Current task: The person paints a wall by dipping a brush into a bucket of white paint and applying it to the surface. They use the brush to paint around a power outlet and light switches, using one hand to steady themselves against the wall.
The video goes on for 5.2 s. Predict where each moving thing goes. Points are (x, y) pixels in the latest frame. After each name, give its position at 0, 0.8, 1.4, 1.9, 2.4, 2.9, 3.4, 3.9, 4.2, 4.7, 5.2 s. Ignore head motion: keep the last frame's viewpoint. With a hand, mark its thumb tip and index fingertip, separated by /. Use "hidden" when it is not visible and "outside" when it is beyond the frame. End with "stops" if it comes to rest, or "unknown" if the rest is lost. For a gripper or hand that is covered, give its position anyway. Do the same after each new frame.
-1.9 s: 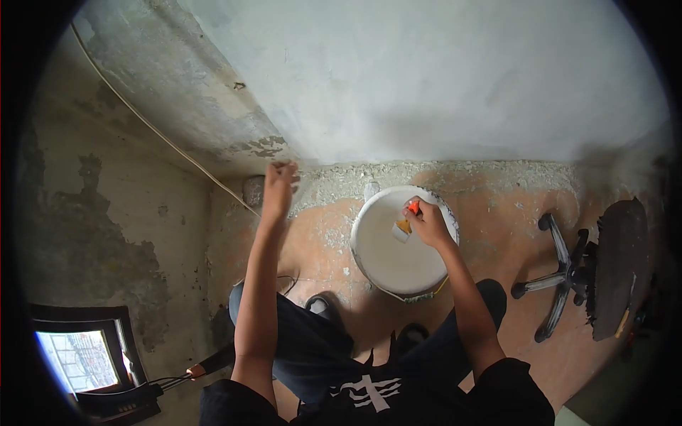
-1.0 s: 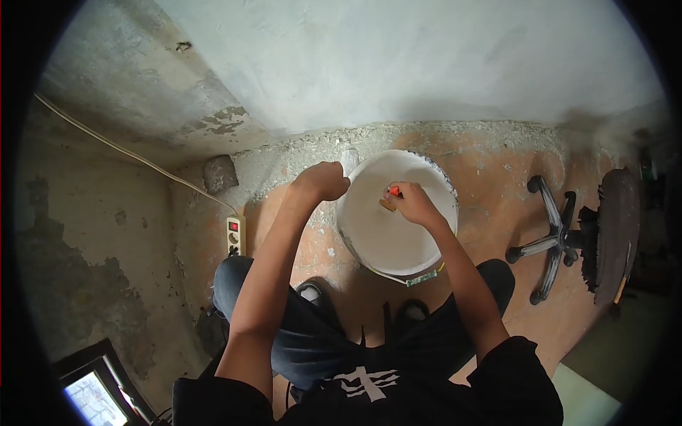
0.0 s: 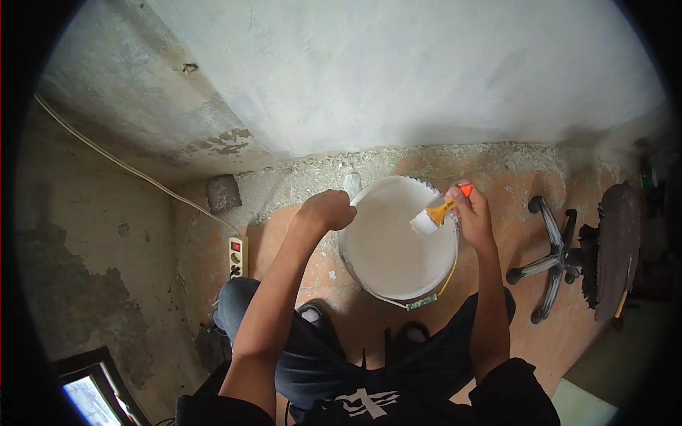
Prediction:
paintbrush with yellow handle: (438, 213) (453, 213) (459, 226) (447, 211) (301, 179) (286, 178) (285, 165) (280, 165) (285, 172) (293, 171) (295, 177)
left hand: (348, 208)/(336, 213) (343, 214)/(334, 216) (341, 212)/(332, 215) (342, 252)/(326, 255) (359, 312)/(354, 308) (347, 316)/(342, 307) (344, 314)/(343, 308) (352, 313)/(353, 310) (353, 313)/(355, 308) (351, 321)/(350, 313) (358, 326)/(355, 317)
right hand: (453, 189)/(449, 197) (491, 180)/(478, 188) (496, 179)/(486, 202) (479, 180)/(468, 198) (325, 186)/(327, 185) (296, 180)/(298, 184) (300, 173)/(300, 177) (293, 167)/(294, 172) (298, 174)/(299, 178) (306, 170)/(307, 174) (306, 178)/(308, 181)

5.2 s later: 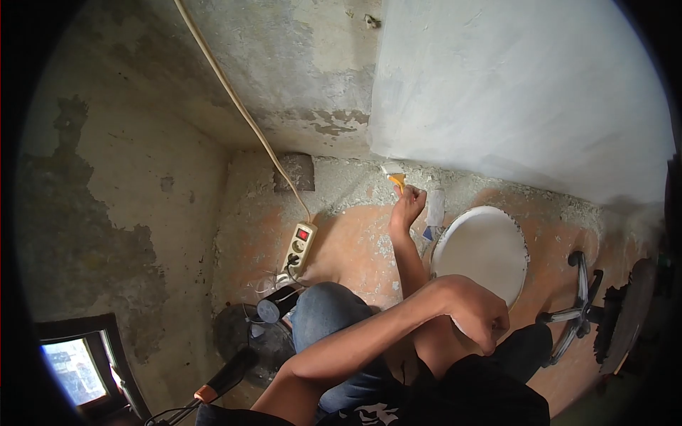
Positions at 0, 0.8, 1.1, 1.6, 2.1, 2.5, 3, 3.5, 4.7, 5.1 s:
paintbrush with yellow handle: (396, 180) (391, 175) (379, 176) (399, 172) (390, 168) (398, 170) (430, 173) (430, 173) (527, 192) (639, 256)
left hand: (486, 348)/(477, 339) (483, 350)/(474, 340) (486, 347)/(476, 338) (486, 348)/(477, 337) (487, 346)/(477, 336) (489, 344)/(477, 329) (487, 344)/(477, 329) (487, 346)/(476, 330) (426, 200)/(413, 217) (493, 172)/(483, 227)
right hand: (409, 184)/(408, 189) (399, 180)/(399, 185) (388, 179)/(388, 185) (413, 178)/(412, 181) (402, 171)/(402, 175) (410, 174)/(410, 178) (437, 179)/(434, 183) (438, 176)/(436, 182) (542, 236)/(541, 232) (647, 300)/(640, 280)

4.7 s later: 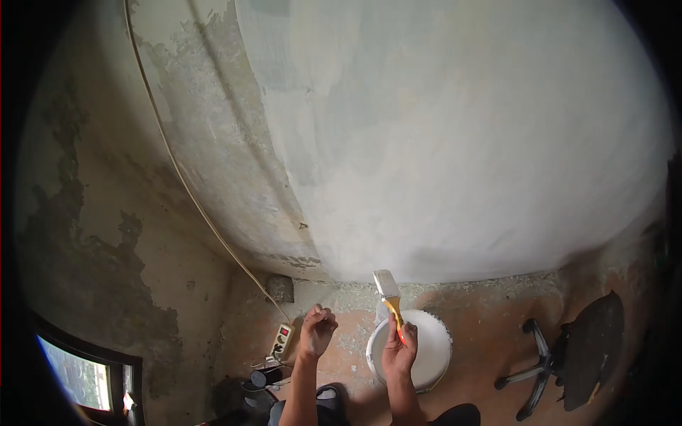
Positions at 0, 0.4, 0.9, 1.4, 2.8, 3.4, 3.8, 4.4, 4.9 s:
paintbrush with yellow handle: (392, 304) (444, 333) (385, 179) hidden outside hidden outside hidden hidden
left hand: (323, 313)/(319, 320) (297, 309)/(296, 321) unknown
right hand: (405, 327)/(408, 324) (471, 359)/(463, 347) (343, 311)/(340, 262) unknown

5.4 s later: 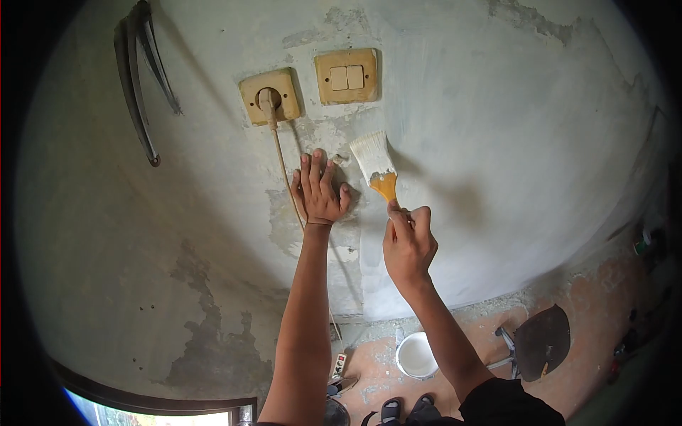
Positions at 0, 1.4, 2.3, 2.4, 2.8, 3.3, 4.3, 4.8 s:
paintbrush with yellow handle: (384, 184) (381, 222) (390, 234) (398, 244) (405, 203) (405, 211) (425, 381) (421, 363)
left hand: (344, 183)/(329, 161) (344, 183)/(329, 160) (346, 183)/(329, 160) (345, 181)/(329, 157) (346, 183)/(329, 160) (346, 182)/(330, 159) (375, 204)/(354, 182) (387, 248)/(379, 234)
right hand: (393, 214)/(394, 205) (386, 241)/(387, 250) (397, 250)/(396, 258) (403, 260)/(403, 266) (405, 228)/(413, 226) (406, 236)/(413, 236) (422, 384)/(426, 385) (420, 366)/(424, 367)

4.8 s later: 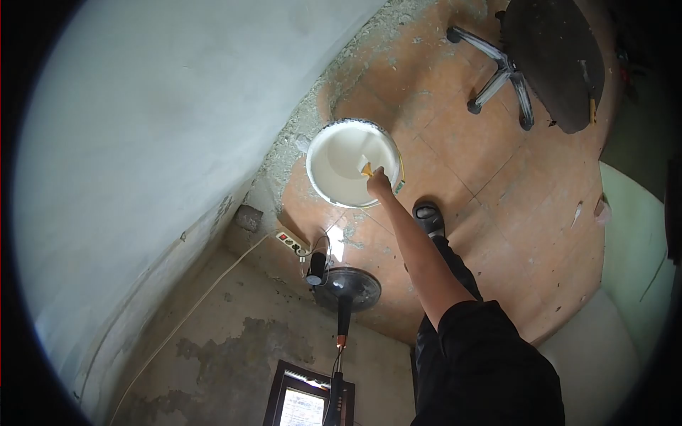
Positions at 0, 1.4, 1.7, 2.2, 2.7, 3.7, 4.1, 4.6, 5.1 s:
paintbrush with yellow handle: (368, 170) (384, 205) (378, 207) (377, 202) (384, 208) (405, 245) (418, 344) hidden hidden
left hand: (65, 234)/(47, 248) (72, 197)/(52, 213) (132, 106)/(101, 117) (54, 164)/(32, 182) (99, 100)/(67, 117) unknown
right hand: (371, 179)/(378, 172) (395, 222)/(396, 213) (385, 219)/(389, 218) (388, 214)/(392, 213) (394, 218)/(395, 222) (414, 263)/(424, 256) (435, 363)/(441, 349) unknown

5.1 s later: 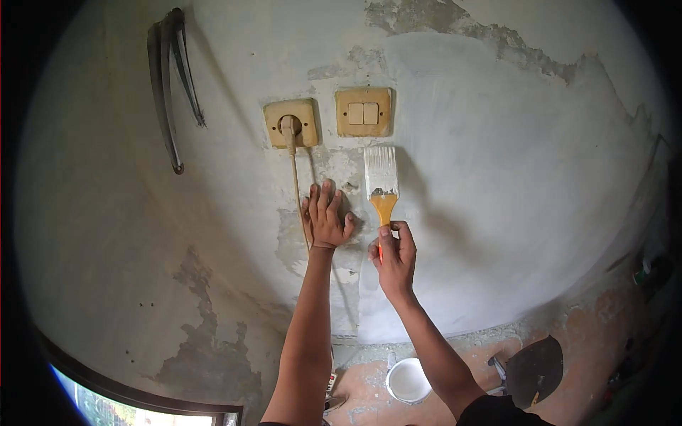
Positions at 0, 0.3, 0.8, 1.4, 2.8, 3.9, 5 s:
paintbrush with yellow handle: (384, 203) (381, 196) (380, 216) (394, 212) (380, 290) (396, 285) (373, 257)
right hand: (384, 227)/(380, 232) (381, 218)/(377, 224) (378, 236)/(377, 243) (394, 234)/(391, 242) (383, 302)/(381, 310) (400, 298)/(398, 304) (371, 274)/(372, 272)

